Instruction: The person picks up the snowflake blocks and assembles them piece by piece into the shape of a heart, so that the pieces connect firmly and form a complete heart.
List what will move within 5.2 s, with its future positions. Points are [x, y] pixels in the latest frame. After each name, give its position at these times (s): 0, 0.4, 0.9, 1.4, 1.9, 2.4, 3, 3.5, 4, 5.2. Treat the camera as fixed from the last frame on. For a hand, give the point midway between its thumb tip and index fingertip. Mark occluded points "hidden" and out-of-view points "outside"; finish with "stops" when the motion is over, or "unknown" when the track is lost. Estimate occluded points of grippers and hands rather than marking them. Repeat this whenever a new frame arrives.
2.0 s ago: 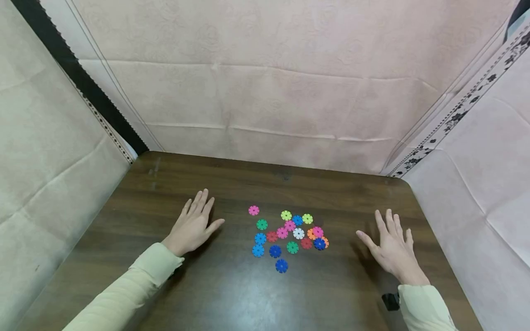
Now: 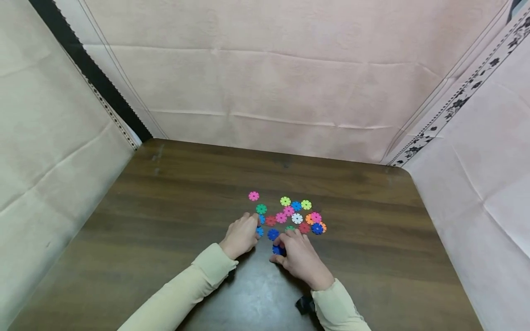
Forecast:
light blue snowflake block: [260, 232] [262, 232] [262, 232] [226, 215] [276, 189] [287, 193] [288, 196] [288, 200] [291, 202] [279, 196]
dark blue snowflake block: [277, 249] [277, 248] [277, 248] [282, 250] [302, 198] [301, 195] [299, 199] [299, 201] [297, 203] [275, 205]
left hand: [256, 232] [257, 232] [259, 232] [232, 219] [274, 189] [287, 191] [287, 192] [290, 197] [294, 199] [277, 194]
right hand: [271, 254] [270, 253] [272, 250] [279, 253] [299, 204] [299, 198] [298, 202] [296, 205] [297, 205] [300, 223]

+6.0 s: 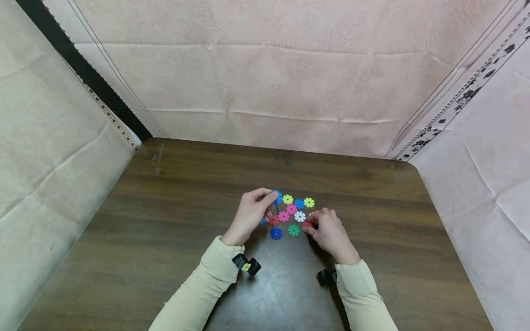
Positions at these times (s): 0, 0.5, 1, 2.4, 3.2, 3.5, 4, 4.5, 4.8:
light blue snowflake block: [277, 198] [275, 199] [277, 201] [287, 208] [288, 211] [285, 209] [277, 206] [273, 202] [271, 202]
dark blue snowflake block: [277, 208] [274, 210] [276, 212] [284, 218] [284, 219] [282, 217] [274, 216] stops
red snowflake block: [307, 224] [307, 225] [307, 222] [297, 207] [298, 209] [294, 207] [284, 204] stops
left hand: [276, 196] [276, 197] [279, 200] [288, 202] [292, 202] [288, 200] [283, 199] [279, 197] [278, 198]
right hand: [303, 228] [304, 229] [304, 224] [293, 210] [291, 210] [296, 210] [321, 213] [319, 226] [319, 223]

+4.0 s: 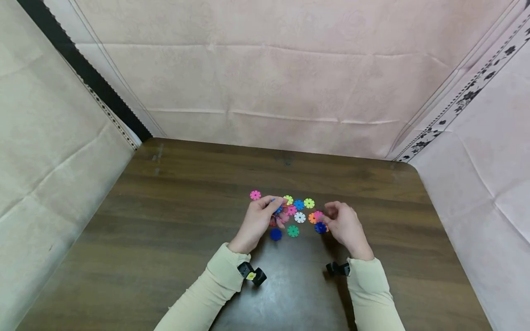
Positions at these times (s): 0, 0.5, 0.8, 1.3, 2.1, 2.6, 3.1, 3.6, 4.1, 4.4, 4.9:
dark blue snowflake block: [320, 228] [321, 225] [322, 222] [304, 207] [301, 206] [299, 206] [299, 206] [296, 210] [283, 198] [280, 195] [276, 193]
left hand: [283, 200] [279, 197] [278, 199] [283, 202] [288, 204] [290, 205] [291, 205] [292, 210] [280, 198] [277, 196] [274, 194]
right hand: [321, 213] [319, 227] [319, 224] [305, 206] [301, 205] [298, 206] [297, 206] [295, 208] [301, 222] [295, 230] [293, 232]

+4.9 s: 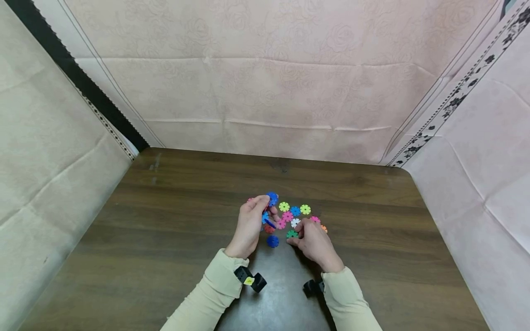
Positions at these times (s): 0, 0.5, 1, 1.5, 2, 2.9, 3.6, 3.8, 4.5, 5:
light blue snowflake block: [265, 217] [269, 221] [271, 223] [273, 222] [271, 224] [259, 215] [267, 217] [265, 212] [275, 223] [275, 219]
dark blue snowflake block: [272, 224] [274, 227] [277, 229] [280, 230] [276, 232] [259, 225] [274, 222] [276, 210] [284, 219] [283, 212]
red snowflake block: hidden hidden hidden hidden [275, 215] [268, 212] [268, 207] [264, 201] [266, 204] [269, 205]
dark blue snowflake block: [272, 199] [276, 202] [279, 203] [280, 204] [282, 206] [277, 210] [273, 197] [264, 191] [274, 200] [267, 196]
green snowflake block: [292, 235] [297, 205] [291, 208] [291, 207] [292, 207] [286, 218] [302, 199] [293, 206] stops
left hand: [270, 200] [274, 202] [278, 202] [279, 204] [281, 200] [271, 187] [274, 194] [265, 187] [276, 197] [272, 194]
right hand: [290, 237] [293, 210] [288, 211] [288, 211] [290, 210] [284, 222] [298, 204] [291, 206] [294, 200] [293, 202]

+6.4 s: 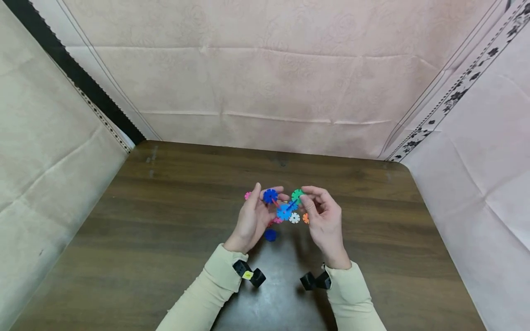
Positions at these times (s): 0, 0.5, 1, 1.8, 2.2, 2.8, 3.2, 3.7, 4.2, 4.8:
light blue snowflake block: [284, 212] [278, 219] [272, 212] [264, 209] [262, 212] [268, 216] [270, 217] stops
dark blue snowflake block: [291, 204] [286, 212] [278, 203] [269, 200] [268, 203] hidden hidden hidden hidden hidden
red snowflake block: [277, 204] [272, 211] [264, 206] [255, 204] [255, 207] hidden hidden hidden hidden hidden
dark blue snowflake block: [270, 197] [266, 203] [257, 201] [246, 195] [245, 196] [252, 199] [253, 200] stops
green snowflake block: [297, 196] [292, 203] [282, 193] [273, 191] [272, 194] [280, 199] [281, 199] stops
orange snowflake block: hidden hidden [319, 223] [317, 222] [318, 223] [290, 206] stops
left hand: [270, 186] [280, 190] [270, 185] [264, 186] [266, 187] [272, 191] [275, 193] [275, 193] [276, 195] [279, 195]
right hand: [300, 193] [298, 197] [315, 220] [318, 224] [317, 225] [289, 210] stops

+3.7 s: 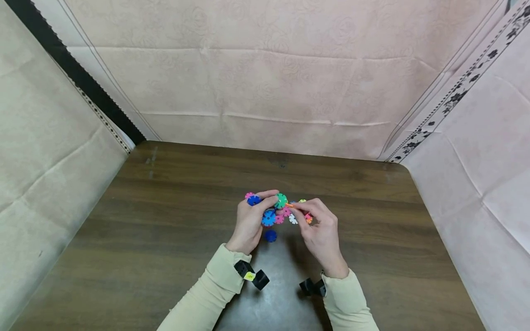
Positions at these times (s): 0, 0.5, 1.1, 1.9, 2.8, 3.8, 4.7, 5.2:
light blue snowflake block: [268, 218] [269, 220] [272, 220] [284, 224] [278, 222] [277, 223] [279, 227] [280, 226]
dark blue snowflake block: [253, 200] [255, 201] [257, 202] [263, 222] [258, 225] [258, 226] [260, 229] [261, 229]
white snowflake block: [293, 219] [293, 219] [293, 219] [293, 219] [294, 217] [298, 201] stops
right hand: [288, 210] [287, 210] [287, 209] [294, 205] [292, 219] [299, 199] [292, 200] [301, 196]

